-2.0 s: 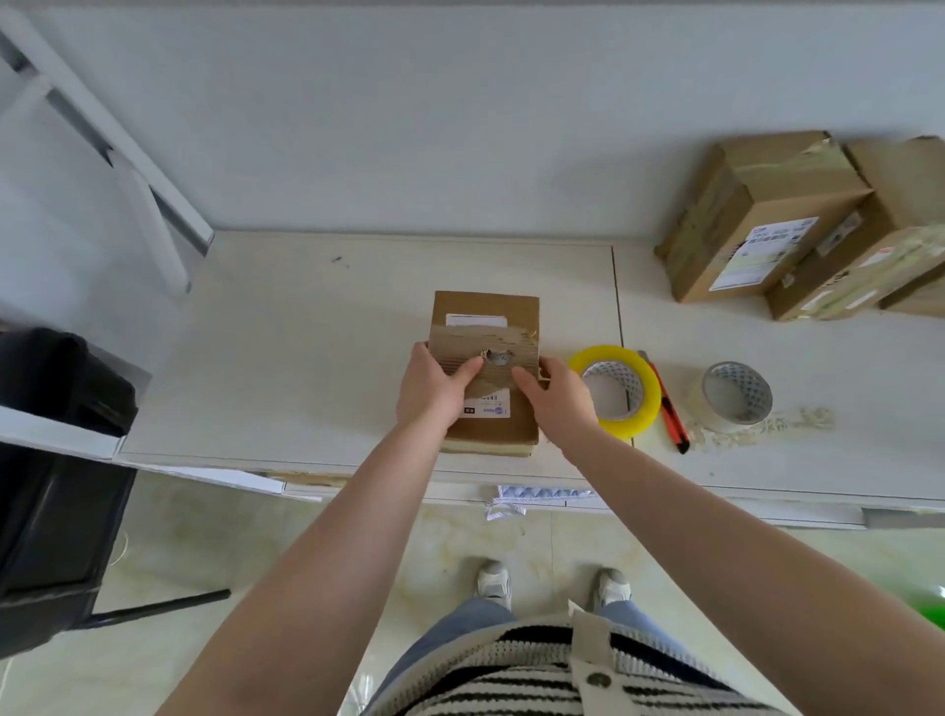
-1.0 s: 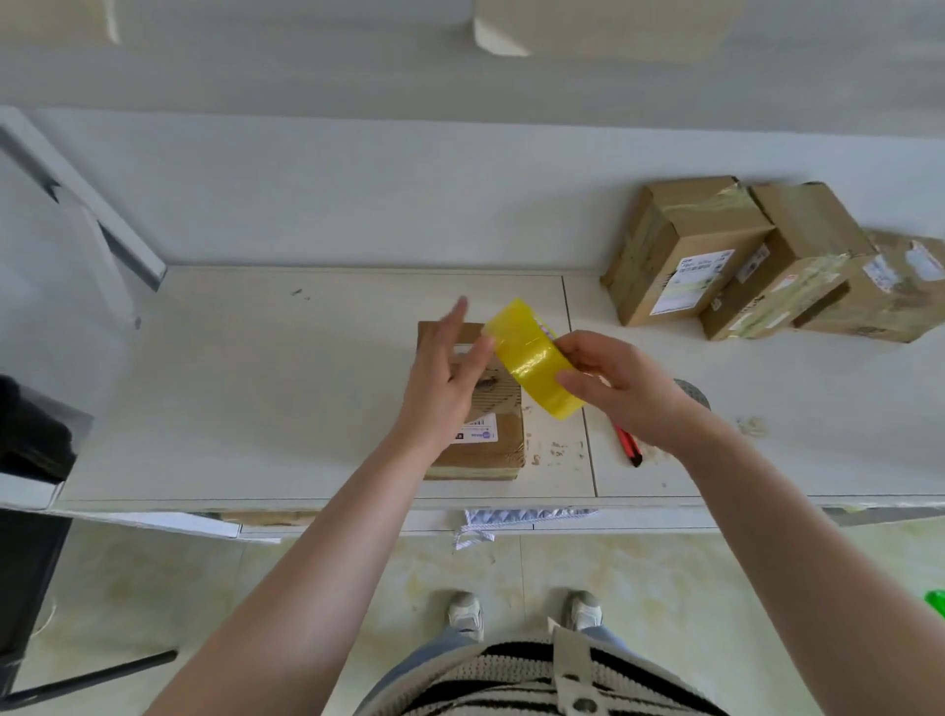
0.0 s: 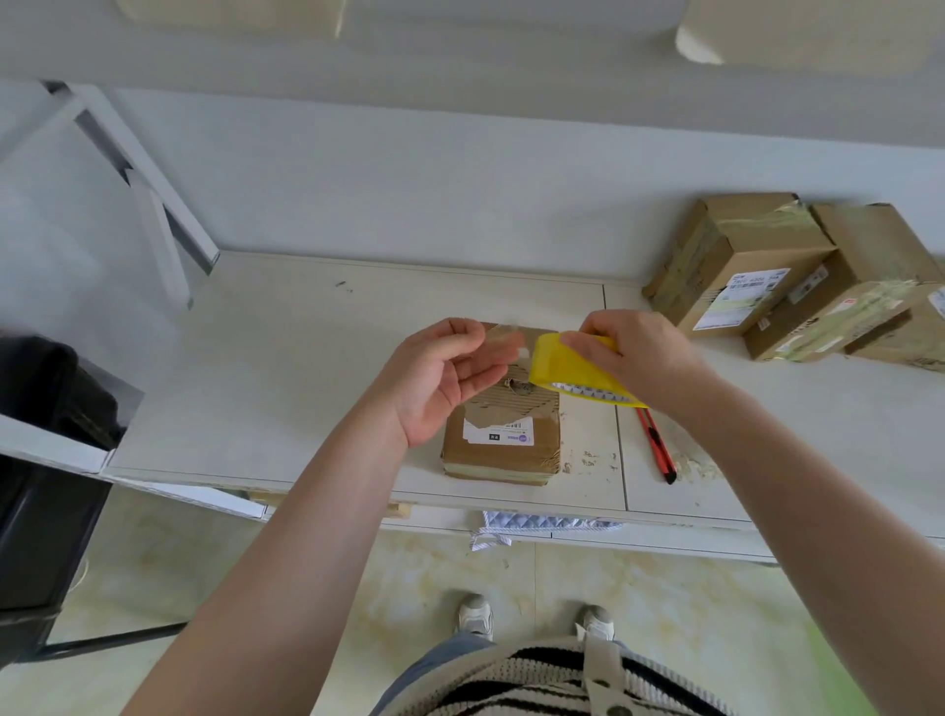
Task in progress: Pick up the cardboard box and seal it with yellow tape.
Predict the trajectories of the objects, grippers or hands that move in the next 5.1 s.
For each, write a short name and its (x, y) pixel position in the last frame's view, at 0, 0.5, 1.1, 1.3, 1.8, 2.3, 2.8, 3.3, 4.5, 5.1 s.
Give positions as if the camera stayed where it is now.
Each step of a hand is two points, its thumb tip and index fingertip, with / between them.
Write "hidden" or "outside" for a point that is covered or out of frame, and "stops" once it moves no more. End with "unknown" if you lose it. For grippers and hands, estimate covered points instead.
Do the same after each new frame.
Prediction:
yellow tape roll: (588, 371) (585, 374) (578, 374) (574, 375) (572, 375) (569, 375) (634, 395) (622, 415) stops
left hand: (484, 338)/(483, 331) (492, 334)/(493, 337) (451, 367)/(452, 367) (453, 369)/(447, 369) (446, 365)/(429, 371) (449, 359)/(446, 374) (449, 356)/(450, 380) (452, 358)/(446, 397) (540, 357)/(517, 310) (557, 374)/(527, 323)
right hand: (562, 329)/(584, 354) (543, 337)/(578, 357) (513, 342)/(570, 348) (511, 343)/(561, 348) (507, 343)/(559, 349) (508, 345)/(558, 350) (560, 363)/(624, 377) (555, 387)/(603, 398) stops

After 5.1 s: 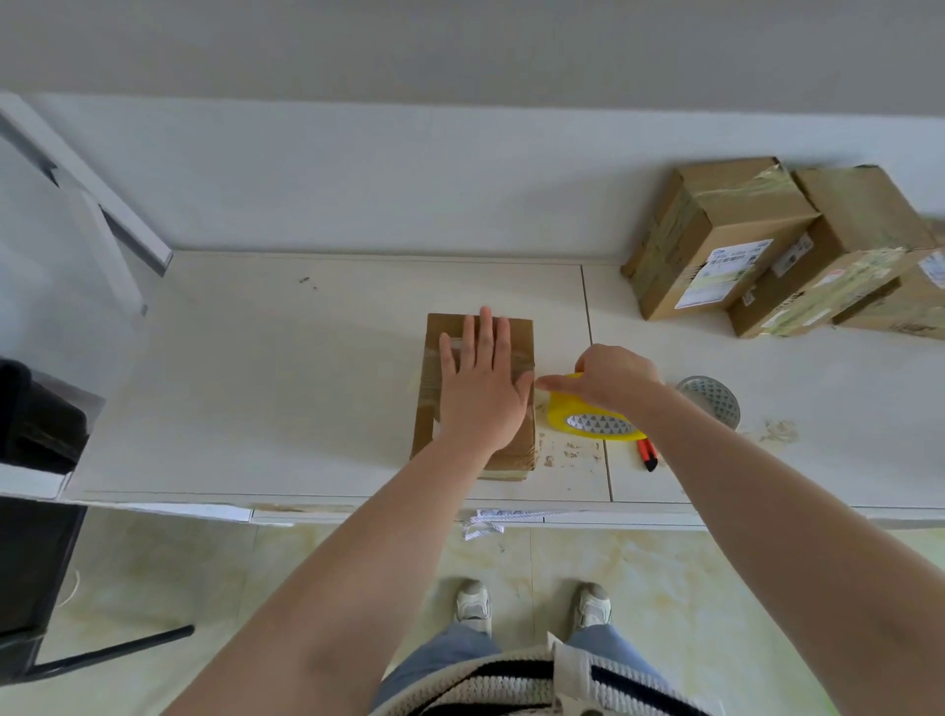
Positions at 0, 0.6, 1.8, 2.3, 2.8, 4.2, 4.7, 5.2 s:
cardboard box with torn surface: (475, 394) (464, 402) (446, 392) (449, 392) (440, 395) (460, 411) stops
yellow tape roll: (596, 409) (596, 414) (548, 361) (551, 396) (565, 394) (548, 394) (560, 393) (565, 418)
left hand: (531, 367)/(498, 314) (540, 381)/(470, 312) (421, 352)/(422, 347) (428, 353)/(387, 315) (473, 354)/(406, 304) (429, 387)/(414, 368) (400, 379)/(372, 374) (404, 381)/(401, 377)
right hand: (532, 378)/(586, 391) (547, 379)/(586, 396) (467, 348)/(535, 333) (490, 364)/(549, 374) (514, 355)/(568, 378) (471, 356)/(532, 356) (479, 365)/(544, 366) (503, 393)/(550, 399)

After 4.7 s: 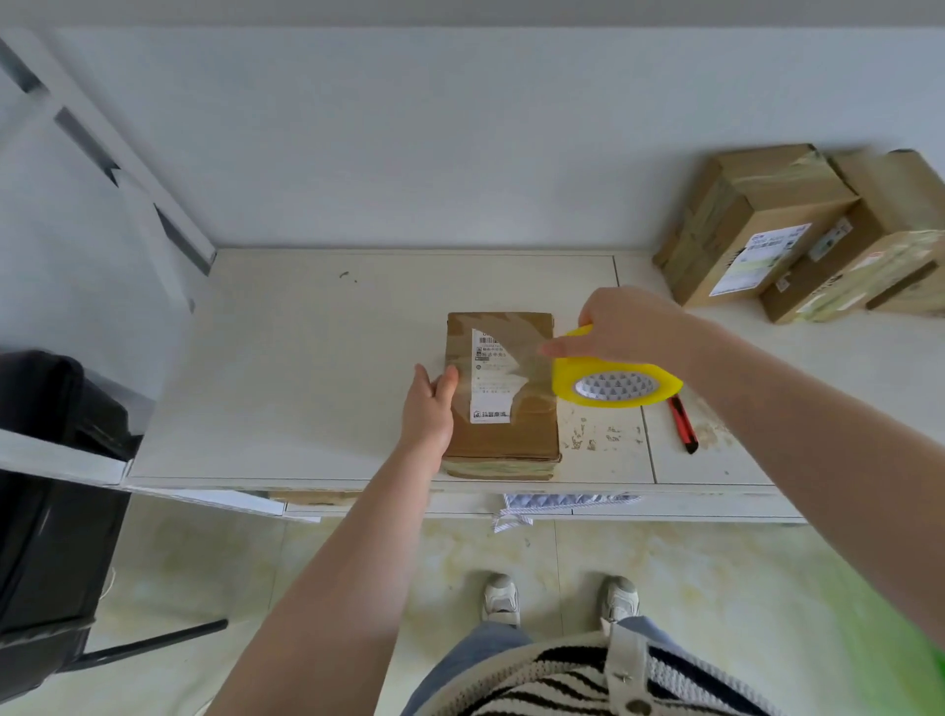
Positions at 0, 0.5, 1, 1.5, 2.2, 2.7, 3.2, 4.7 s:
cardboard box with torn surface: (502, 393) (502, 393) (498, 389) (489, 384) (502, 380) (473, 386) (462, 384) (500, 395)
yellow tape roll: (614, 372) (615, 398) (611, 395) (623, 394) (605, 362) (544, 347) (593, 389) (538, 355)
left hand: (450, 364)/(419, 362) (454, 367)/(446, 364) (537, 357)/(485, 312) (536, 362)/(456, 308) (501, 350)/(457, 319) (446, 338)/(438, 352) (441, 349)/(408, 336) (441, 356)/(458, 393)
right hand: (535, 347)/(595, 347) (551, 377)/(595, 383) (569, 367)/(610, 390) (552, 362)/(604, 376) (517, 330)/(576, 327) (477, 299)/(533, 321) (526, 361)/(571, 369) (470, 332)/(528, 340)

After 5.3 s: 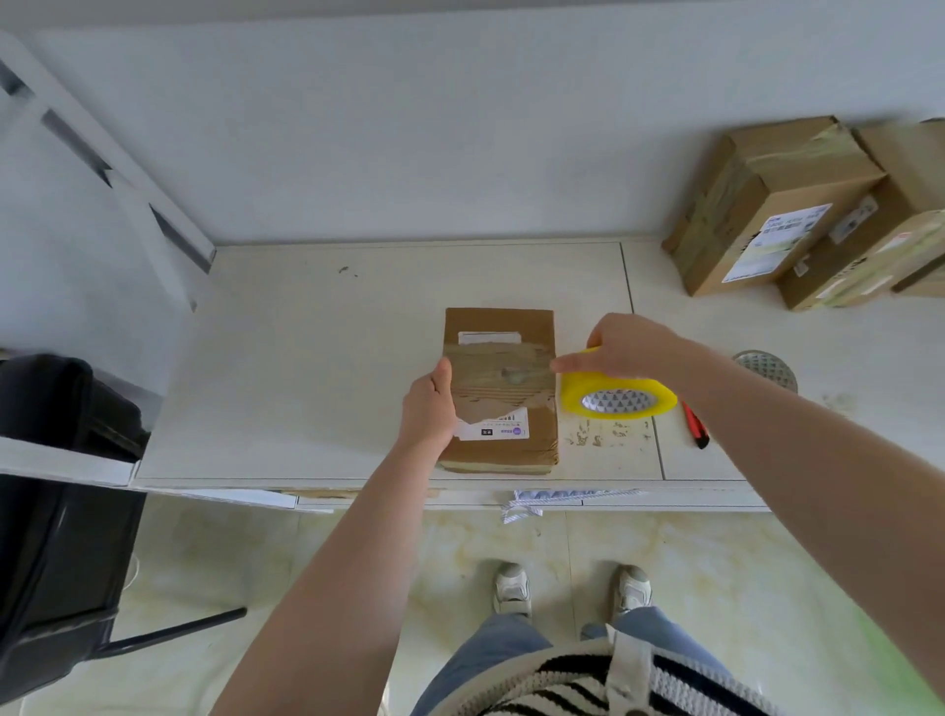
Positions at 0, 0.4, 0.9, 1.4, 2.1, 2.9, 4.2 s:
yellow tape roll: (617, 388) (616, 392) (616, 392) (658, 379) (638, 370) (638, 370) (625, 379)
red utility knife: (694, 424) (694, 424) (694, 424) (694, 424) (693, 376) (669, 288) (632, 388)
left hand: (440, 357)/(453, 400) (443, 365)/(421, 358) (546, 356)/(522, 302) (565, 363)/(524, 303) (566, 365)/(527, 302) (565, 362)/(525, 304) (536, 354)/(495, 296)
right hand: (543, 362)/(596, 372) (546, 366)/(591, 376) (562, 354)/(607, 379) (575, 359)/(637, 362) (701, 391)/(703, 386) (617, 299)/(617, 302) (603, 369)/(619, 374)

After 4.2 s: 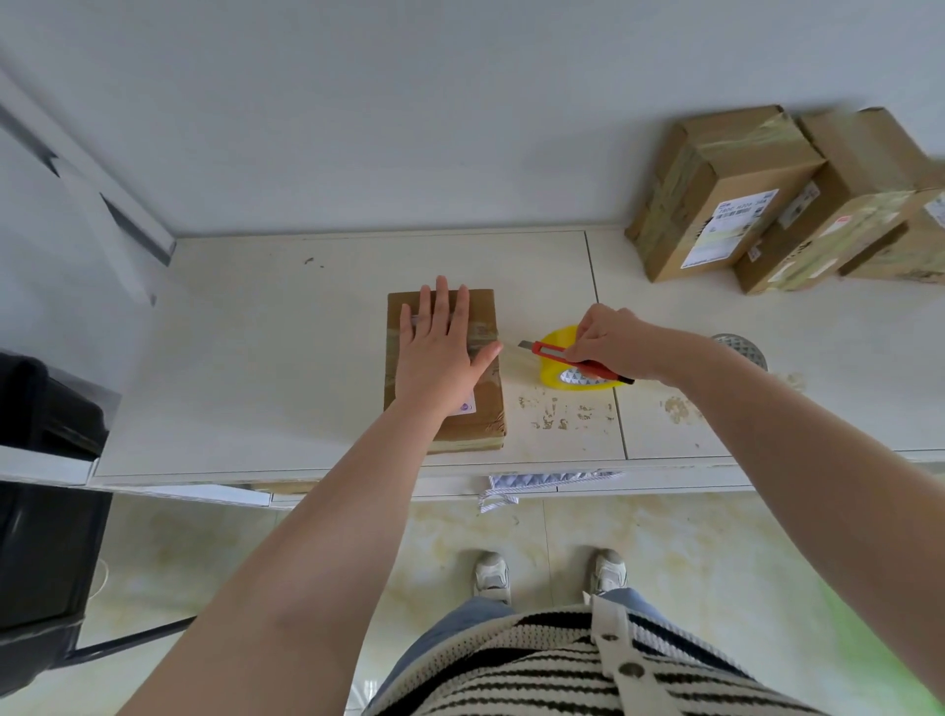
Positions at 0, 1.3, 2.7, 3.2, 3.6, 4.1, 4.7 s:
yellow tape roll: (582, 360) (560, 360) (617, 413) (582, 394) (582, 395) (596, 404) (596, 397)
red utility knife: (576, 362) (656, 411) stops
left hand: (498, 339)/(459, 283) (496, 338)/(459, 285) (592, 361)/(567, 342) (581, 346)/(566, 354) (592, 346)/(575, 345) (589, 345)/(591, 331) (594, 334)/(591, 340)
right hand: (563, 352)/(580, 356) (521, 333)/(519, 309) (606, 370)/(602, 357) (583, 361)/(586, 337) (599, 339)/(584, 349) (603, 332)/(588, 347) (611, 315)/(632, 318)

